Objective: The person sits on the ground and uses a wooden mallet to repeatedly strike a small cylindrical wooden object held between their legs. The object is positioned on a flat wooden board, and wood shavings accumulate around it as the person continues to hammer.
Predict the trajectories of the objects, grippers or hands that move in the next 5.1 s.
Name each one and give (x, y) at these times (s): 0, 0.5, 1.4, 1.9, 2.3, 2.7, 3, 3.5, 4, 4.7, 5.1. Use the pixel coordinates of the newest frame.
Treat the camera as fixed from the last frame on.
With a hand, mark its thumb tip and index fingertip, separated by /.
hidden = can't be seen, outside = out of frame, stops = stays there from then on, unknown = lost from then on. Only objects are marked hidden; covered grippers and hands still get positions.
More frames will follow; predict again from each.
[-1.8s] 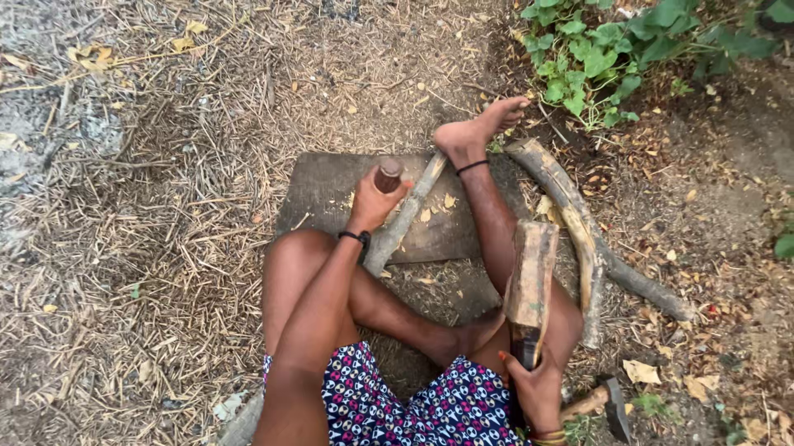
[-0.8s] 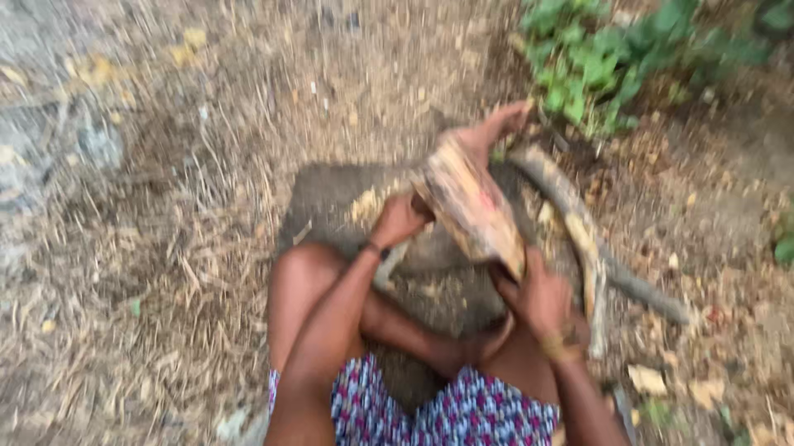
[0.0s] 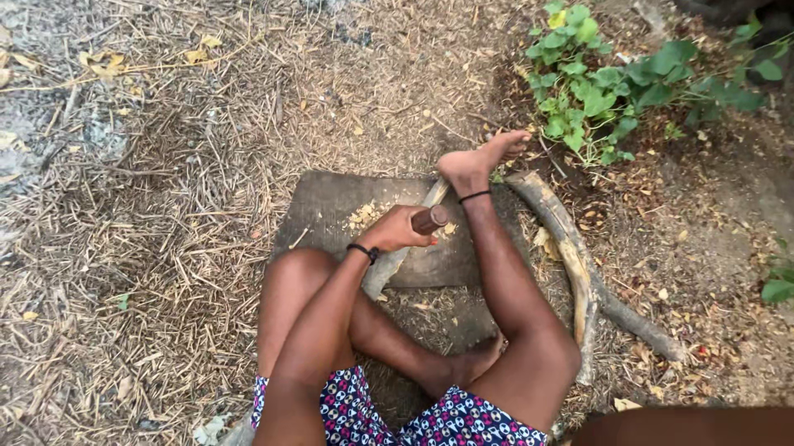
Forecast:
wooden mallet: (504, 283) (481, 272) (456, 308) (456, 308) (456, 308) (456, 308) (456, 308) (447, 311) (442, 317) (496, 329) (735, 405)
chisel with brown wooden handle: (426, 222) (424, 235) (423, 221) (432, 234) (434, 225) (434, 224) (416, 211) (432, 226) (438, 223) (427, 212) (450, 238)
left hand: (435, 244)/(431, 226) (435, 252)/(433, 235) (438, 239)/(432, 225) (445, 247)/(443, 231) (446, 240)/(443, 223) (447, 239)/(443, 221) (431, 223)/(420, 205) (450, 241)/(436, 215) (449, 242)/(443, 221) (445, 236)/(443, 213) (456, 263)/(454, 235)
right hand: (511, 128)/(524, 146) (484, 331)/(508, 310) (537, 135)/(547, 148) (527, 135)/(541, 146) (542, 140)/(539, 152) (542, 138)/(536, 149) (506, 137)/(545, 149) (526, 155)/(529, 163) (430, 347)/(452, 336) (468, 368)/(473, 363) (614, 317)/(627, 312)

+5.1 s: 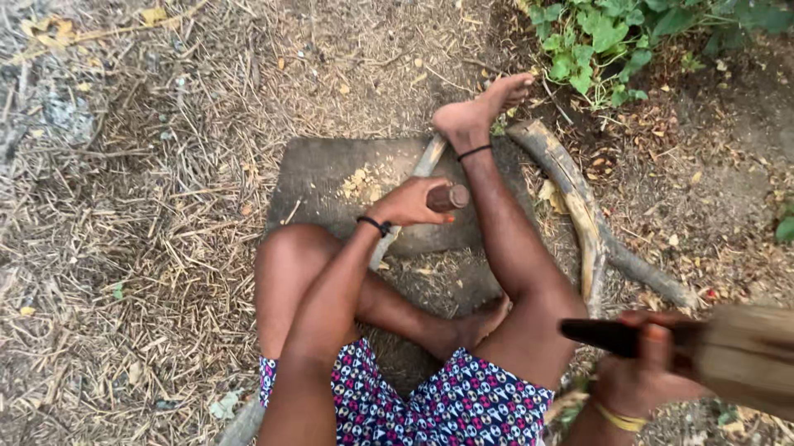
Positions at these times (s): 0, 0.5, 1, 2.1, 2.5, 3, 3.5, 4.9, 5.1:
wooden mallet: (732, 353) (739, 256) (517, 240) (521, 295) (568, 359) (573, 358) (583, 356) (743, 333) (650, 287)
chisel with brown wooden handle: (444, 198) (442, 187) (451, 203) (403, 189) (392, 175) (413, 184) (417, 189) (441, 179) (447, 185)
left hand: (451, 224)/(448, 195) (456, 212)/(442, 192) (457, 227)/(452, 199) (420, 188)/(411, 174) (413, 178)/(400, 169) (429, 195)/(418, 181) (434, 203)/(423, 190) (455, 204)/(444, 184) (455, 208)/(444, 189)
right hand: (613, 272)/(626, 266) (523, 82)/(525, 101) (505, 288)/(534, 268) (511, 342)/(533, 310) (548, 394)/(564, 383) (556, 400)/(557, 404) (548, 394)/(551, 392) (538, 89)/(531, 105) (532, 87)/(527, 105)

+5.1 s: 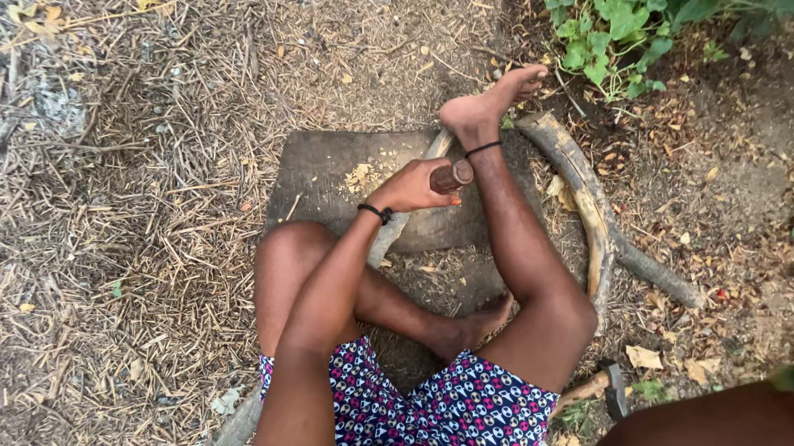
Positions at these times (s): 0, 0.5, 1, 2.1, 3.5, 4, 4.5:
wooden mallet: (672, 296) (505, 208) (752, 322) (746, 328) (722, 295) (543, 279) (539, 319)
chisel with brown wooden handle: (448, 178) (443, 184) (443, 185) (437, 188) (437, 197) (403, 164) (400, 169)
left hand: (457, 203)/(445, 182) (456, 204)/(454, 169) (450, 207)/(440, 184) (443, 214)/(440, 188) (443, 221)/(438, 196) (418, 175)/(406, 161) (425, 178)/(411, 164)
right hand: (540, 73)/(534, 91) (505, 267)/(540, 254) (506, 59)/(532, 80) (543, 74)/(531, 90) (518, 96)/(525, 105) (512, 338)/(531, 315) (513, 372)/(522, 367)

